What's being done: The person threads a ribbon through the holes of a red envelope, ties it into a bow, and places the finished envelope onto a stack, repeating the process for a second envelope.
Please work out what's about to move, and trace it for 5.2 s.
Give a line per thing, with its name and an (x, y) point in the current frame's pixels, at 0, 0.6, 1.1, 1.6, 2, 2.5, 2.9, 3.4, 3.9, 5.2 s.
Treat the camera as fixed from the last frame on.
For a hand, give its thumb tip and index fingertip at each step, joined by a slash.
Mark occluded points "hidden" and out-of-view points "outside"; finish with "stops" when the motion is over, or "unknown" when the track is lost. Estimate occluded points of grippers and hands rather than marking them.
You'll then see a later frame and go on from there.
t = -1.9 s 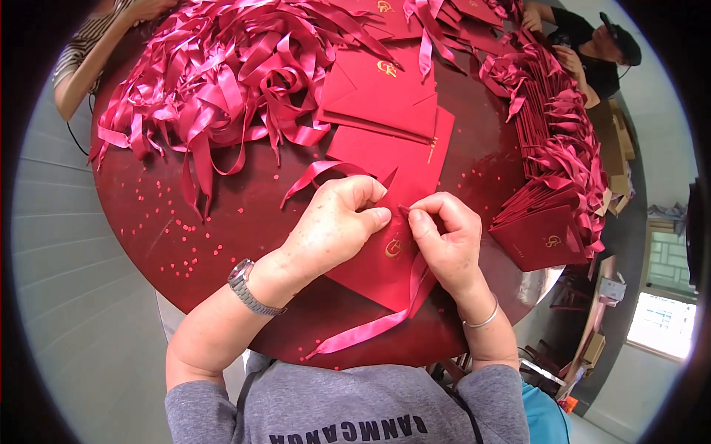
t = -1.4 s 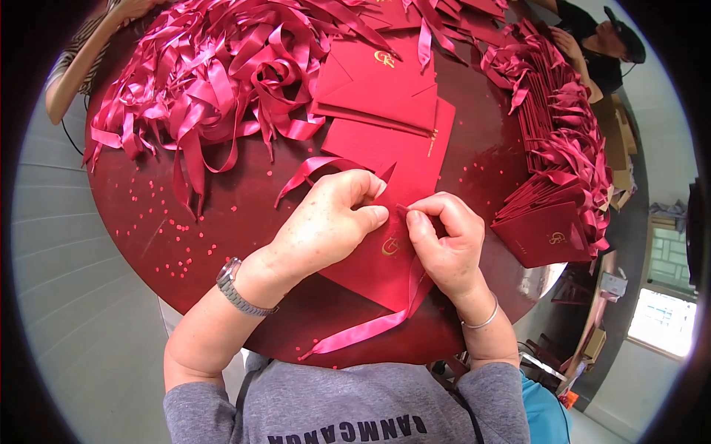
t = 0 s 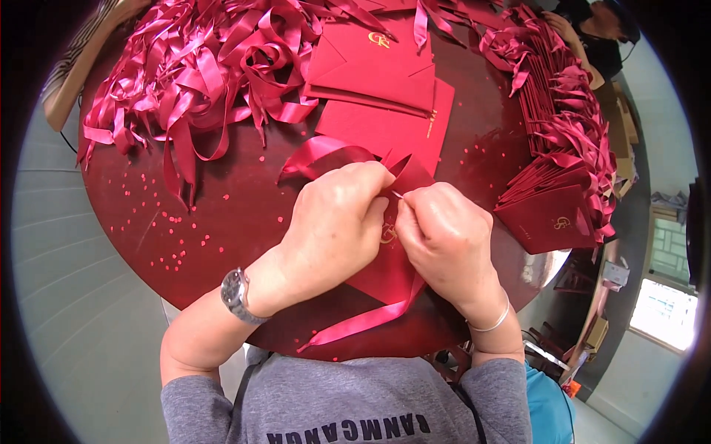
red paper gift bag with gold logo: (389, 239) (388, 264) (381, 257) (374, 226) (379, 236) (384, 254) (384, 254) (384, 254) (384, 254) (401, 223)
pink satin ribbon: (400, 307) (395, 315) (407, 304) (405, 246) (349, 215) (352, 214) (348, 239) (367, 261) (377, 302) (405, 192)
left hand: (376, 199)/(381, 184) (391, 211)/(392, 204) (396, 188)/(396, 185) (338, 165)/(340, 166) (288, 131)/(290, 133) (271, 105)/(273, 82) (301, 239)/(323, 224) (337, 264)/(349, 242) (362, 329)/(366, 324) (348, 197)/(348, 179)
right hand: (406, 208)/(409, 209) (406, 197)/(408, 201) (411, 188)/(412, 195) (408, 162)/(389, 178) (384, 193)/(381, 186) (389, 212)/(386, 199) (387, 281)/(361, 268) (383, 306)/(378, 237) (397, 342)/(407, 351) (378, 231)/(371, 223)

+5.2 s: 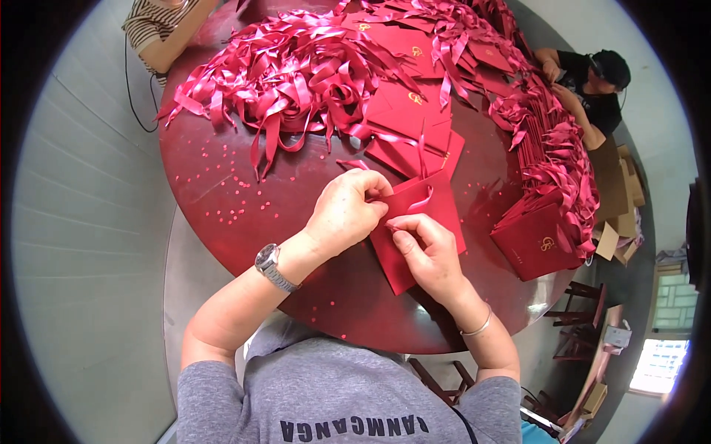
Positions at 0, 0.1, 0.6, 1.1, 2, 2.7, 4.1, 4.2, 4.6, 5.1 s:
red paper gift bag with gold logo: (416, 228) (415, 230) (410, 233) (411, 237) (412, 221) (409, 210) (390, 215) (386, 216) (380, 248) (390, 263)
pink satin ribbon: (421, 203) (420, 203) (418, 204) (414, 212) (408, 203) (404, 197) (400, 248) (396, 249) (379, 268) (375, 257)
left hand: (379, 205)/(381, 193) (381, 209)/(378, 199) (375, 227)/(373, 221) (373, 226)/(371, 222) (363, 229)/(377, 221) (366, 225)/(371, 221) (337, 205)/(343, 201) (338, 209)/(342, 204) (344, 222)/(350, 216) (322, 185)/(324, 182)
right hand: (398, 231)/(394, 226) (401, 229)/(398, 222) (405, 230)/(403, 220) (391, 234)/(396, 232) (387, 230)/(394, 232) (387, 229)/(391, 229) (430, 234)/(427, 208) (411, 216)/(402, 194) (376, 225)/(371, 220) (402, 210)/(388, 200)

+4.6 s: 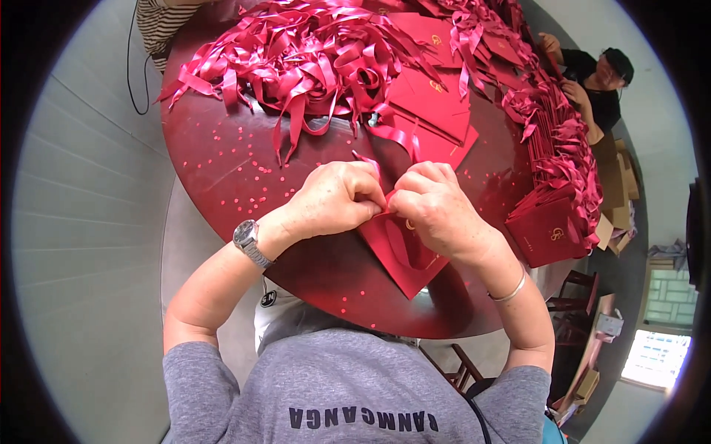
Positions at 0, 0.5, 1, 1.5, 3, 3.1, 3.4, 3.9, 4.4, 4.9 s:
red paper gift bag with gold logo: (409, 235) (413, 250) (407, 241) (404, 241) (425, 248) (473, 231) (528, 231) (547, 239) stops
pink satin ribbon: (407, 255) (398, 244) (396, 205) (396, 207) (426, 216) (497, 200) (545, 218) (562, 232) hidden hidden
red paper gift bag with gold logo: (430, 101) (430, 101) (430, 101) (430, 101) (430, 101) (430, 101) (430, 101) (430, 101) (427, 99) (463, 119)
left hand: (370, 209)/(376, 203) (344, 170)/(346, 167) (323, 115)/(320, 116) (406, 160)/(415, 158) (386, 223)/(377, 215) (419, 215)/(417, 199) (475, 226)/(480, 199) (473, 233)/(480, 209) (417, 194)/(419, 181) (405, 171)/(409, 157)
right hand: (405, 212)/(400, 208) (431, 198)/(420, 188) (411, 279)/(434, 239) (409, 283)/(430, 243) (463, 234)/(470, 215) (509, 245)/(516, 234) (547, 249)/(557, 245) (540, 266)/(561, 259) (439, 120)/(467, 106) (475, 137)/(488, 116)

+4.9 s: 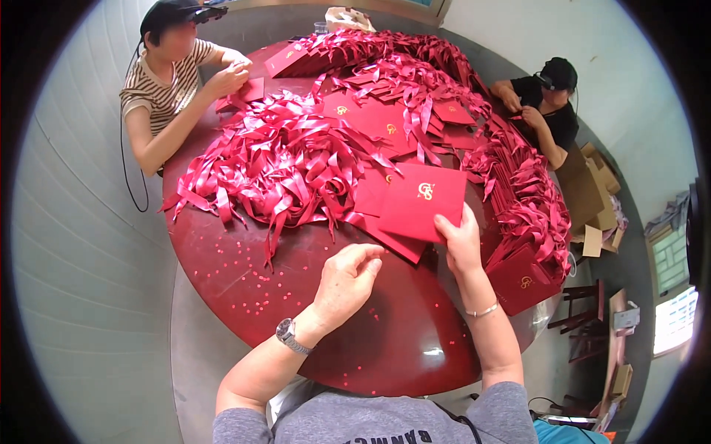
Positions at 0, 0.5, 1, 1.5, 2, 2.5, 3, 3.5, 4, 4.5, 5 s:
red paper gift bag with gold logo: (423, 202) (391, 283) (374, 298) (379, 317) (377, 316) (376, 320) (374, 317) (371, 316) (370, 314) (368, 317) (377, 328)
pink satin ribbon: hidden hidden hidden (355, 222) (411, 268) (411, 270) (432, 277) (432, 273) (436, 277) (432, 280) (428, 283)
left hand: (379, 263)/(381, 250) (375, 265)/(369, 241) (366, 271)/(357, 260) (381, 289)/(377, 274) (377, 288)/(374, 276) (378, 288)/(374, 274) (372, 287)/(375, 282) (373, 288)/(380, 288) (382, 289)/(375, 282) (379, 288)/(382, 283) (373, 290)/(381, 285)
right hand: (437, 215)/(446, 191) (412, 292)/(412, 266) (405, 289)/(414, 252) (356, 227)/(359, 218) (448, 291)/(447, 271) (368, 238)/(372, 234) (401, 297)/(400, 289) (396, 295)/(396, 291) (396, 291)/(398, 292) (395, 286)/(397, 287) (390, 326)/(394, 312)

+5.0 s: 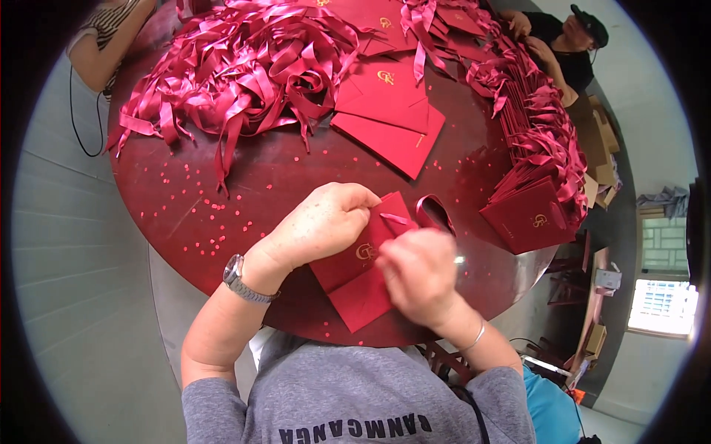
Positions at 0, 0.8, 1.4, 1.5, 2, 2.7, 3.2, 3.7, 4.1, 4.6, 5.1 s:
red paper gift bag with gold logo: (366, 263) (363, 266) (366, 266) (366, 266) (367, 266) (370, 267) (369, 274) stops
pink satin ribbon: (427, 205) (422, 240) (396, 237) (394, 235) (390, 228) (407, 239) (382, 226) stops
left hand: (359, 213)/(370, 206) (339, 194)/(340, 194) (298, 182)/(298, 182) (297, 175)/(297, 175) (295, 182)/(303, 144) (312, 250)/(310, 240) (324, 256)/(319, 244) (322, 267)/(322, 259) (323, 267)/(322, 261) (325, 266)/(326, 258) (328, 266)/(329, 255)
right hand: (381, 262)/(388, 245) (363, 283)/(362, 253) (362, 284)/(359, 254) (361, 282)/(359, 253) (368, 280)/(361, 256) (454, 298)/(461, 290) (354, 267)/(354, 258) (353, 276)/(353, 266) (351, 274)/(352, 270) (357, 274)/(354, 271) (357, 269)/(357, 264)

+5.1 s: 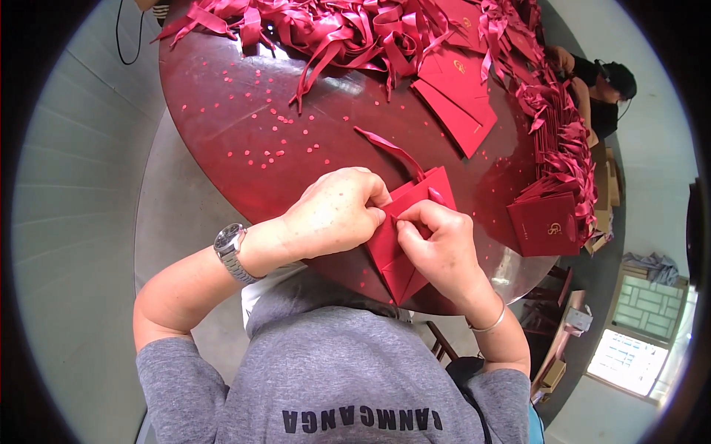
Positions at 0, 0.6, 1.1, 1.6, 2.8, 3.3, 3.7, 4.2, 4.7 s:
red paper gift bag with gold logo: (411, 235) (421, 226) hidden hidden (406, 220) (404, 222) (402, 224) (400, 226) (443, 213)
pink satin ribbon: (433, 194) (421, 163) hidden hidden (403, 199) (383, 205) (376, 206) (373, 209) (406, 177)
left hand: (376, 215)/(376, 205) (385, 204)/(389, 203) (414, 186)/(406, 184) (415, 156)/(389, 166) (299, 179)/(299, 180) (335, 171)/(353, 148) (329, 146)/(329, 149) (303, 146)/(313, 113) (266, 176)/(270, 156)
right hand: (404, 224)/(404, 220) (400, 207)/(403, 216) (416, 176)/(417, 166) (387, 179)/(381, 165) (413, 276)/(433, 235) unknown

